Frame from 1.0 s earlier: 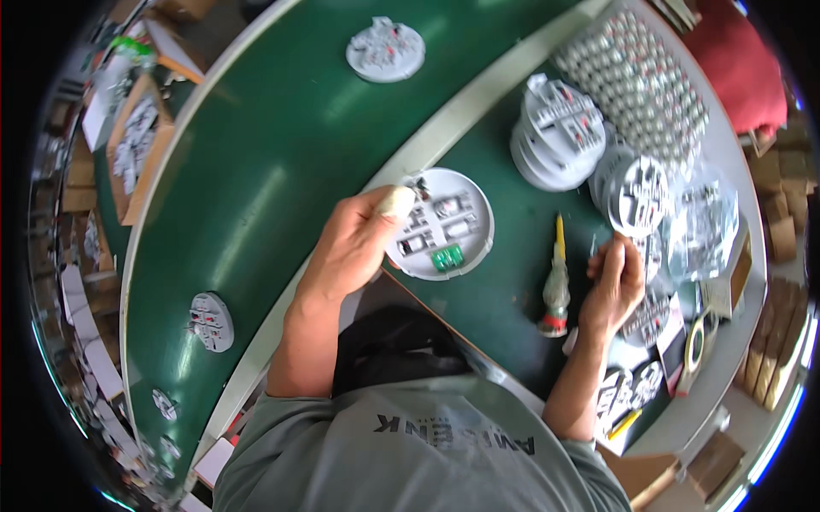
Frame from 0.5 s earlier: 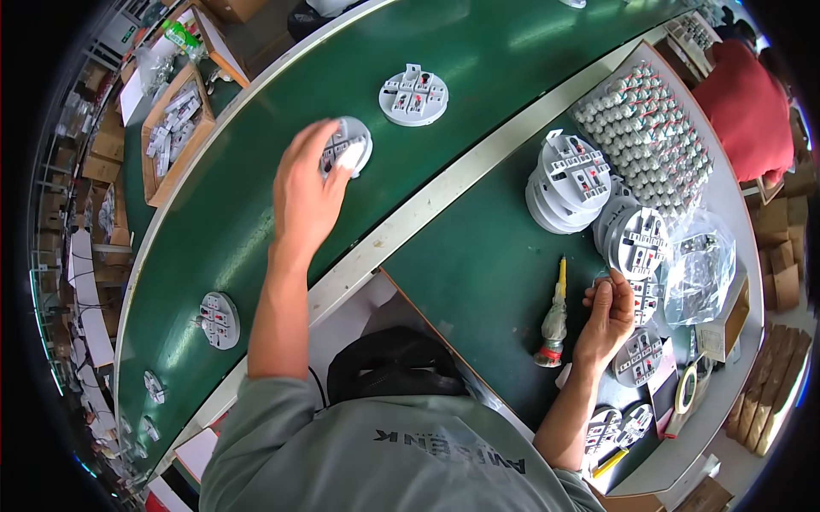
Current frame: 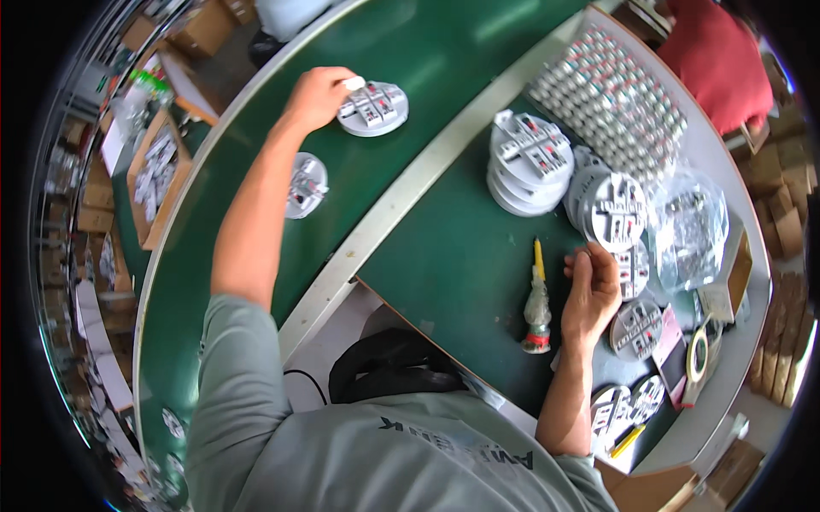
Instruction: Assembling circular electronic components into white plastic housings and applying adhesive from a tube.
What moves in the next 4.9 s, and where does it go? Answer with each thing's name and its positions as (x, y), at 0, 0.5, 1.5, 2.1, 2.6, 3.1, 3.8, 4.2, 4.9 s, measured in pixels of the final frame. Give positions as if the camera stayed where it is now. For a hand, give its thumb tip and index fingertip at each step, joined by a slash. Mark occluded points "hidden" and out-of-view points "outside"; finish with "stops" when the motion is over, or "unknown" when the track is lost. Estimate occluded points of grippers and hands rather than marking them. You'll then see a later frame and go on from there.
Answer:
round white plastic housing: (372, 109) (463, 265) (491, 257) stops
left hand: (353, 86)/(354, 83) (424, 257)/(420, 241) (461, 308)/(461, 230) (468, 312)/(475, 229) (480, 307)/(480, 227) (481, 306)/(479, 224) (475, 298)/(472, 211) (472, 296)/(476, 214) (466, 290)/(475, 216)
right hand: (580, 255)/(583, 243) (527, 310)/(531, 299) (498, 287)/(501, 275) (497, 293)/(500, 275) (624, 113)/(633, 102) (605, 147)/(619, 118) (518, 267)/(521, 246) (481, 289)/(471, 271) (477, 297)/(469, 283)

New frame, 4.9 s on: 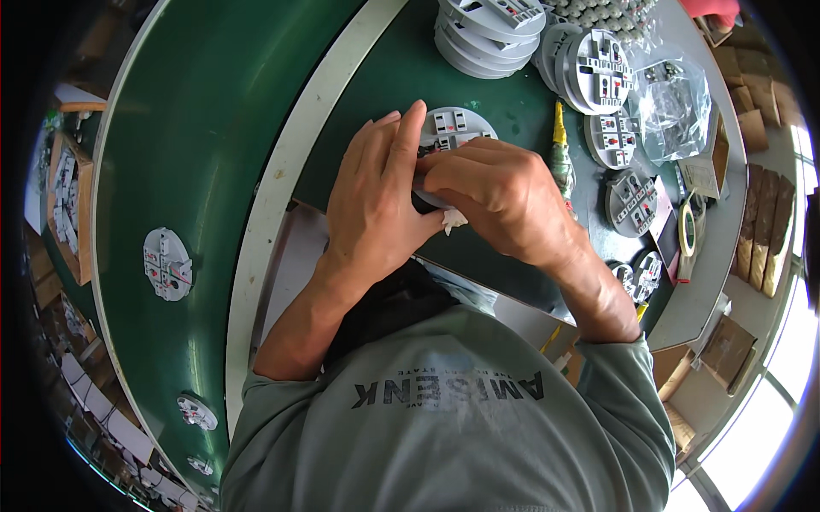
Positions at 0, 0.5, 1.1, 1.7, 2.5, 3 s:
adhesive tube with yellow tip: (561, 160) (558, 157) (605, 191) (468, 192) (525, 181) (520, 175)
small round component with wires: hidden (426, 176) (425, 176) (426, 164) (429, 149) (429, 142)
left hand: (429, 196)/(423, 100) (425, 205)/(418, 137) (416, 192)/(414, 157) (418, 203)/(412, 123) (413, 166)/(414, 133) (417, 159)/(420, 127)
right hand: (448, 201)/(435, 187) (537, 179)/(548, 145) (573, 206)/(590, 176) (416, 198)/(426, 154) (477, 182)/(500, 155) (472, 178)/(491, 152)

